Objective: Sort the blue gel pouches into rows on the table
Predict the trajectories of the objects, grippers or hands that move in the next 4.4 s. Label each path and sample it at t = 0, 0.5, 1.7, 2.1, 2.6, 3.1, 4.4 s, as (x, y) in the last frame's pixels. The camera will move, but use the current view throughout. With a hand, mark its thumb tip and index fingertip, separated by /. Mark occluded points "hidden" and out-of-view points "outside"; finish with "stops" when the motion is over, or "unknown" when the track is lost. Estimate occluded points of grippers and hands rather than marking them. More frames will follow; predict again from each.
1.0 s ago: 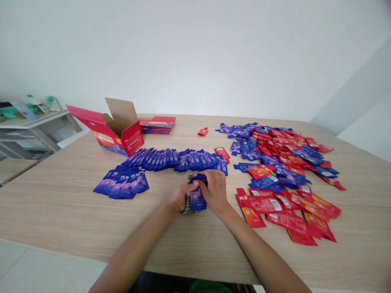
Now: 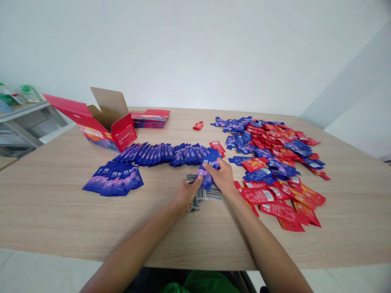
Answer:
blue gel pouch: (207, 173) (207, 169) (208, 163) (202, 163) (203, 162) (206, 162) (193, 169)
gray striped cloth: (200, 194) (200, 192) (198, 191) (197, 189) (196, 187) (196, 186) (185, 184)
left hand: (205, 176)/(205, 178) (202, 174)/(201, 177) (206, 180)/(203, 179) (202, 176)/(201, 174) (191, 171)/(200, 171) (191, 170)/(204, 168) (177, 164)/(191, 161)
right hand: (204, 163)/(211, 169) (213, 159)/(205, 166) (198, 167)/(210, 161) (203, 163)/(209, 169) (205, 162)/(209, 166) (203, 164)/(208, 155) (190, 175)/(190, 164)

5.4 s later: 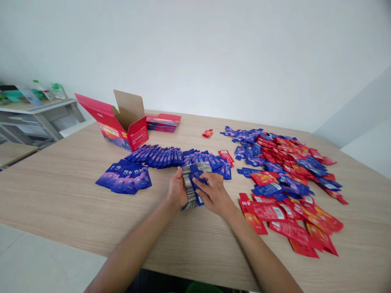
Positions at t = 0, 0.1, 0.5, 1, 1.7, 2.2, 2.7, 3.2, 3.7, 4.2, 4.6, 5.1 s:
blue gel pouch: (199, 186) (197, 186) (197, 182) (199, 184) (199, 183) (207, 190) (212, 189) (190, 187) (195, 180) (185, 187) (190, 190) (191, 194)
gray striped cloth: (192, 184) (191, 184) (191, 185) (194, 187) (196, 189) (201, 195) (203, 197) (203, 181) (211, 187) (197, 176) (203, 179) (200, 176)
left hand: (183, 167)/(199, 165) (182, 167)/(199, 166) (183, 166)/(198, 166) (189, 167)/(200, 167) (192, 168)/(202, 172) (203, 176)/(211, 176) (206, 183)/(208, 178) (178, 165)/(195, 170) (184, 172)/(206, 176) (167, 163)/(190, 168) (176, 165)/(199, 171) (183, 165)/(199, 167)
right hand: (198, 190)/(191, 180) (197, 191)/(190, 178) (192, 199)/(193, 177) (194, 188)/(196, 179) (197, 187)/(197, 178) (212, 179)/(207, 173) (215, 176)/(208, 171) (184, 205)/(188, 177) (195, 194)/(202, 172) (178, 211)/(180, 186) (182, 214)/(184, 185) (182, 209)/(186, 178)

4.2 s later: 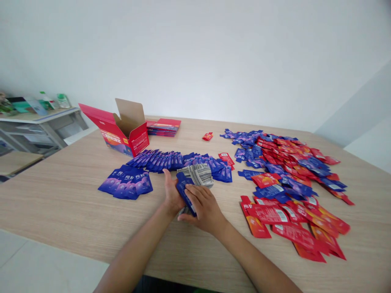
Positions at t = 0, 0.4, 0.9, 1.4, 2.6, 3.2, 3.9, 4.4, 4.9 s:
blue gel pouch: (185, 191) (191, 194) (192, 198) (191, 198) hidden (218, 184) (218, 182) stops
gray striped cloth: (197, 180) (203, 183) (199, 179) (194, 178) (192, 184) (211, 203) (216, 207) (218, 209) (218, 209)
left hand: (167, 167)/(190, 172) (176, 170)/(199, 175) (183, 169)/(199, 171) (172, 166)/(192, 165) (162, 167)/(188, 164) (209, 184)/(217, 186) (218, 197)/(215, 193) (216, 193)/(214, 196) (215, 193)/(212, 198)
right hand: (179, 216)/(180, 191) (183, 219)/(184, 189) (182, 214)/(186, 182) (189, 207)/(183, 188) (200, 205)/(184, 191) (222, 174)/(224, 159) (225, 169)/(223, 179) (229, 167)/(226, 180) (230, 168)/(225, 174)

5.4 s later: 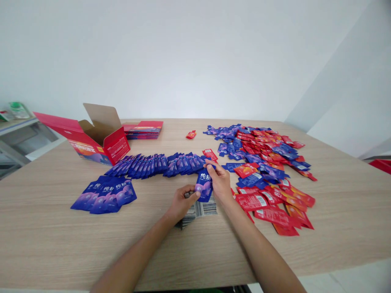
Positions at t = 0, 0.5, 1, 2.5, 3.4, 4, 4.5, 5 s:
blue gel pouch: (204, 185) (202, 186) (202, 186) (199, 187) (188, 178) (190, 179) stops
left hand: (201, 193)/(200, 196) (201, 192)/(198, 194) (201, 193)/(197, 196) (199, 192)/(196, 193) (182, 181)/(184, 180) (184, 183)/(186, 183) (189, 185)/(191, 187) (186, 181)/(186, 183)
right hand: (207, 165)/(205, 162) (205, 170)/(201, 167) (205, 170)/(200, 166) (205, 171)/(199, 169) (206, 171)/(207, 167) stops

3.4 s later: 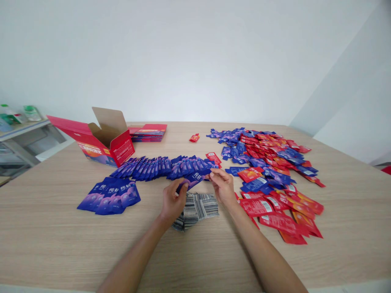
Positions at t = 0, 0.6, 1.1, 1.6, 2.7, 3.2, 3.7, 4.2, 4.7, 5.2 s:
blue gel pouch: (192, 181) (194, 182) (198, 184) (195, 183) (196, 184) (199, 183) (198, 185) (200, 184) (201, 185) (198, 186)
left hand: (186, 184)/(188, 183) (188, 186)/(190, 186) (193, 188)/(194, 190) (190, 184)/(190, 186) (191, 182)/(191, 187) (192, 188)/(194, 189) (193, 184)/(192, 188) (195, 185)/(194, 188) (195, 186)/(194, 192) (192, 183)/(192, 189)
right hand: (210, 174)/(211, 170) (211, 173)/(212, 171) (212, 173)/(213, 171) (209, 172)/(211, 172) (209, 172)/(211, 171) (212, 172)/(214, 173) (210, 170)/(212, 174) (213, 170)/(214, 178) (226, 168)/(216, 178) (219, 168)/(211, 177)

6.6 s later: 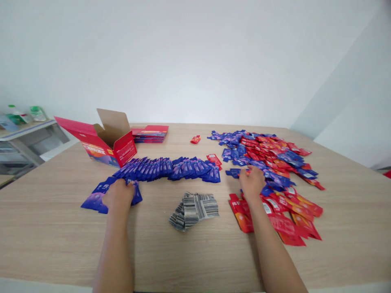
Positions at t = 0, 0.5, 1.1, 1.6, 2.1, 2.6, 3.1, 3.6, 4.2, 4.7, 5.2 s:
gray striped cloth: (194, 210) (194, 210) (197, 211) (197, 210) (202, 215) (200, 215) (197, 201) (192, 203) (187, 216) (185, 205) (182, 211)
blue gel pouch: (250, 185) (244, 184) (239, 183) (237, 181) (238, 182) (238, 182) (228, 183) (213, 184) (191, 199) (185, 189) (188, 186)
left hand: (132, 183)/(127, 188) (131, 186)/(122, 185) (194, 191)/(186, 191) (195, 201)/(189, 200) (208, 219)/(201, 209) (213, 218)/(209, 220) (195, 185)/(203, 192) (187, 184)/(199, 187) (191, 187)/(196, 188) (173, 178)/(192, 176) (169, 180)/(199, 179)
right hand: (244, 168)/(247, 166) (242, 184)/(250, 175) (237, 184)/(238, 175) (232, 184)/(229, 176) (229, 183)/(230, 176) (231, 180)/(229, 178) (248, 171)/(248, 168) (219, 167)/(215, 174) (194, 187)/(189, 183) (185, 198)/(181, 180) (187, 200)/(186, 178)

